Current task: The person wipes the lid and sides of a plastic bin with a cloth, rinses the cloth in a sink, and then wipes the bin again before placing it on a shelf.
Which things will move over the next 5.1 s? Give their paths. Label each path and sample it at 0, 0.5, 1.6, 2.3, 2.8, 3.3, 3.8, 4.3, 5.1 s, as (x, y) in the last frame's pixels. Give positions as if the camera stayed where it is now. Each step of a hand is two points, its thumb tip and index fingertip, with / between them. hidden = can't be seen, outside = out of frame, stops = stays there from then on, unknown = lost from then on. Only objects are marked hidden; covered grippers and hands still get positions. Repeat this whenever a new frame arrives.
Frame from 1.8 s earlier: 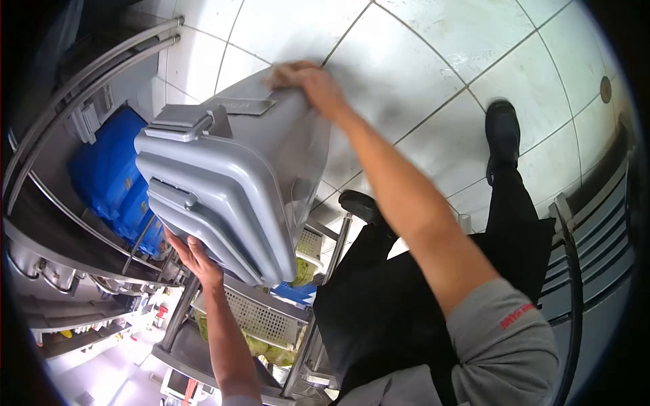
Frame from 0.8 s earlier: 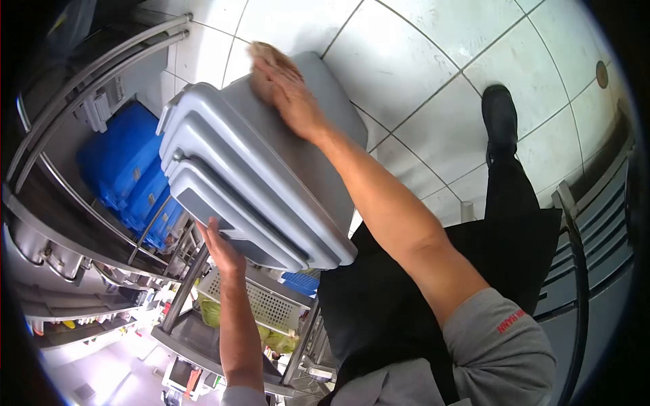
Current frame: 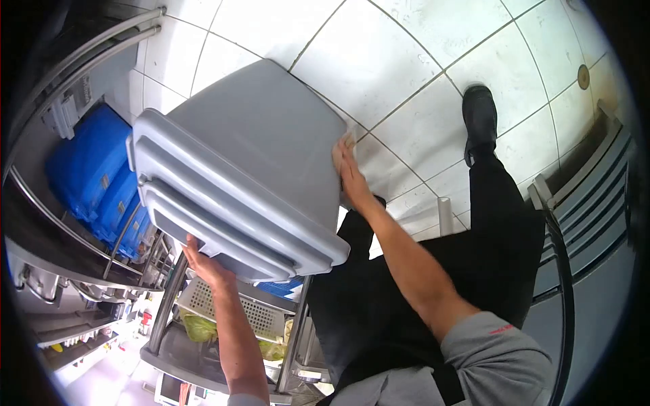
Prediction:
gray lidded plastic bin: (242, 173) (242, 178) (248, 175) (232, 171) (231, 167) (225, 169) (228, 165) stops
beige cleaning cloth: (344, 144) (300, 78) (339, 97) (328, 92) (325, 154) (332, 156) (366, 186) (329, 73) (309, 150)
left hand: (188, 238)/(186, 228) (186, 246)/(184, 235) (197, 242)/(207, 224) (183, 231)/(191, 213) (183, 228)/(188, 205) (183, 233)/(187, 203) (183, 231)/(186, 202) (186, 229)/(192, 213) (185, 231)/(194, 205)
right hand: (340, 163)/(338, 143) (300, 90)/(295, 83) (349, 108)/(339, 100) (328, 95)/(327, 82) (329, 189)/(309, 181) (313, 137)/(310, 131) (374, 177)/(372, 168) (333, 77)/(327, 70) (316, 151)/(307, 142)

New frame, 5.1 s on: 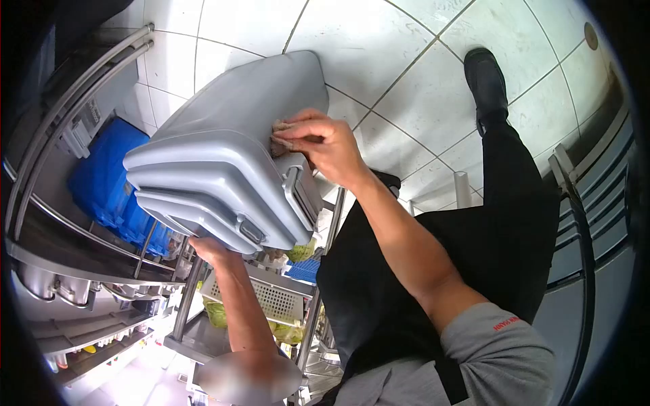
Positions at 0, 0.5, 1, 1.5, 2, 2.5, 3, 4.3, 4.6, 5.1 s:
gray lidded plastic bin: (229, 157) (221, 175) (186, 210) (177, 241) (222, 180) (213, 232) (206, 268) (171, 213) (167, 199) (173, 161)
beige cleaning cloth: (283, 139) (209, 163) (118, 169) (212, 224) (125, 154) (166, 221) (255, 287) (180, 186) (168, 142) (187, 107)
left hand: (192, 226)/(199, 201) (199, 231)/(202, 218) (200, 233)/(198, 232) (197, 234)/(188, 232) (271, 247)/(284, 233) (273, 257)/(290, 230) (251, 274)/(264, 247) (150, 215)/(149, 210) (143, 211)/(141, 205) (137, 202)/(140, 198)
right hand: (290, 139)/(280, 132) (222, 176)/(191, 154) (127, 175)/(120, 169) (211, 220)/(183, 199) (137, 172)/(135, 155) (180, 226)/(171, 220) (256, 292)/(249, 286) (201, 201)/(177, 186) (193, 159)/(180, 142) (187, 134)/(211, 124)

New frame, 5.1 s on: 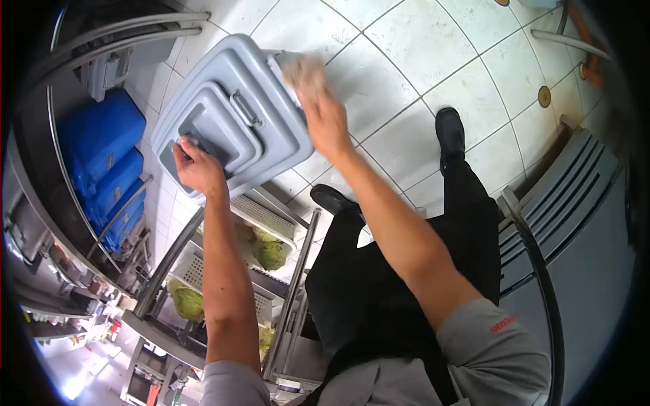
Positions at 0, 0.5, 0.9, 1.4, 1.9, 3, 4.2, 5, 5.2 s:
gray lidded plastic bin: (234, 117) (257, 126) (239, 126) (228, 119) (231, 135) (262, 122) (169, 136) (142, 124) (146, 112)
beige cleaning cloth: (304, 75) (310, 82) (278, 53) (304, 96) (304, 105) (366, 152) (138, 118) (136, 108) (134, 108)
left hand: (183, 136)/(176, 140) (205, 159)/(201, 166) (206, 171)/(186, 152) (180, 135)/(179, 131) (179, 161)/(173, 151) (204, 157)/(198, 160) (156, 189)/(158, 204) (144, 174)/(161, 178) (143, 158)/(160, 174)
right hand: (302, 88)/(305, 94) (318, 99)/(311, 94) (269, 59)/(263, 60) (304, 107)/(292, 112) (296, 114)/(293, 111) (361, 145)/(351, 138) (133, 126)/(142, 116) (122, 122)/(127, 115) (121, 123)/(127, 116)

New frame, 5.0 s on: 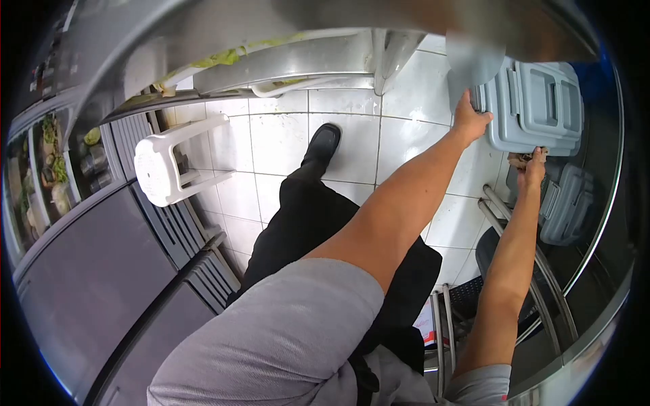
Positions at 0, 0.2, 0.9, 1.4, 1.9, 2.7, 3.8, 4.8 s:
gray lidded plastic bin: (523, 104) (523, 102) (509, 90) (525, 85) (557, 101) (554, 108) (554, 108) hidden
gray lidded plastic bin: (564, 203) (564, 203) (564, 203) (562, 201) (558, 204) (552, 191) (425, 173) hidden
beige cleaning cloth: (521, 159) (522, 160) (532, 154) (542, 192) (532, 194) (505, 169) (370, 402) outside
left hand: (493, 117)/(468, 91) (495, 140)/(470, 107) (498, 88)/(471, 77) (534, 116)/(494, 74) (570, 142)/(550, 109) (543, 176)/(529, 136) (371, 174)/(341, 142) outside
right hand: (538, 147)/(536, 145) (538, 148)/(535, 145) (532, 146)/(535, 144) (555, 211)/(551, 199) (547, 210)/(542, 201) (518, 173)/(516, 164) (371, 403)/(377, 395) outside

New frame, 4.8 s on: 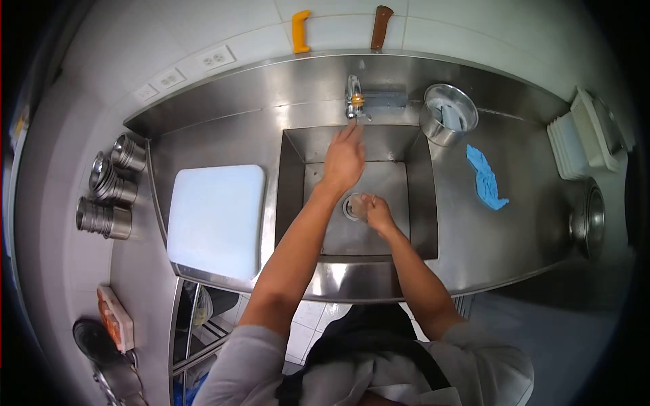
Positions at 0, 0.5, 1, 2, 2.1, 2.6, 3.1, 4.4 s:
beige cleaning cloth: (361, 206) (353, 178) (350, 187) (357, 181) (356, 185) (373, 190) (365, 184) (356, 186)
left hand: (361, 143)/(361, 125) (350, 109)/(348, 104) (348, 172)/(359, 172) (343, 137)/(337, 141) (347, 118)/(343, 120) (369, 156)/(370, 164) (366, 203)/(351, 174) (353, 197)/(349, 189)
right hand: (365, 195)/(361, 200) (354, 167)/(352, 171) (342, 182)/(346, 185) (359, 156)/(354, 166) (353, 159)/(352, 169) (366, 181)/(363, 178) (362, 186)/(360, 184) (354, 213)/(364, 209)

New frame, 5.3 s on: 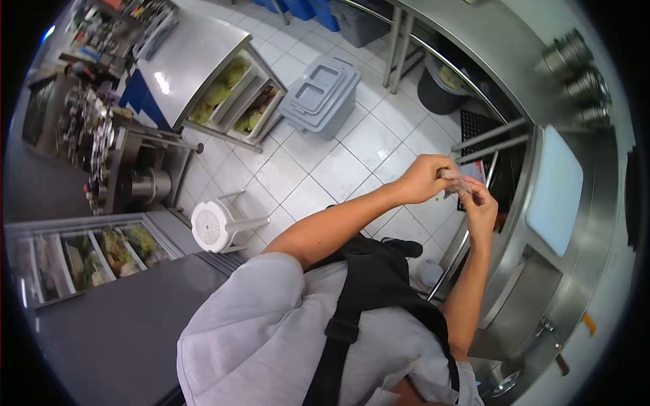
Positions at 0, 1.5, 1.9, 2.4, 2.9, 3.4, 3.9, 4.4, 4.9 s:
beige cleaning cloth: (455, 183) (299, 106) (292, 106) (318, 95) (338, 63) (320, 73) (318, 71) (316, 79) (312, 58)
left hand: (455, 182)/(454, 181) (294, 110)/(292, 97) (286, 122)/(290, 120) (302, 85)/(295, 80) stops
right hand: (463, 191)/(464, 185) (311, 106)/(310, 101) (281, 106)/(284, 109) (326, 96)/(335, 88) (335, 66)/(336, 68) (321, 77)/(324, 75) (313, 76)/(316, 75) (318, 82)/(319, 82) (310, 70)/(310, 63)

